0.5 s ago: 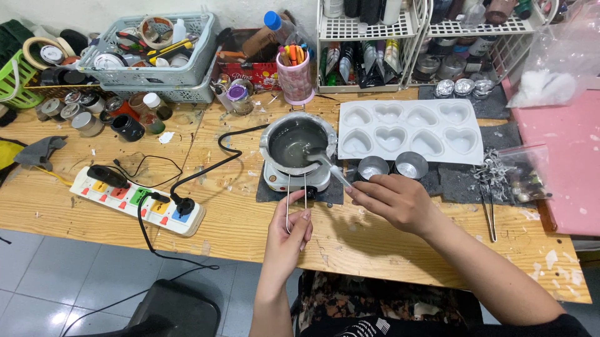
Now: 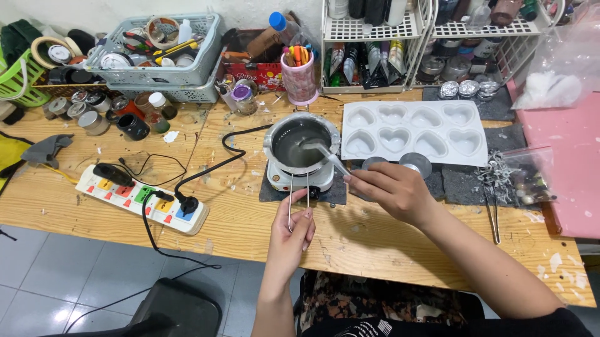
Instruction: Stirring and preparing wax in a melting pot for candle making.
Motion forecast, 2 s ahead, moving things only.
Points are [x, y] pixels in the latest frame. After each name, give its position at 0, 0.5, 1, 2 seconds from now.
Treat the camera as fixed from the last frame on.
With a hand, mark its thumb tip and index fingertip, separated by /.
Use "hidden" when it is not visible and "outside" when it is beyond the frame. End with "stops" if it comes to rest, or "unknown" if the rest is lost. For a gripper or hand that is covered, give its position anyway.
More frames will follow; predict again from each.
metal spoon: [330, 157] [339, 164] [416, 139] [462, 198]
left hand: [310, 212]/[310, 191] [309, 209]/[306, 189] [309, 210]/[309, 190] [300, 213]/[287, 192]
right hand: [357, 190]/[347, 178] [370, 201]/[358, 187] [463, 168]/[449, 158] [455, 240]/[461, 221]

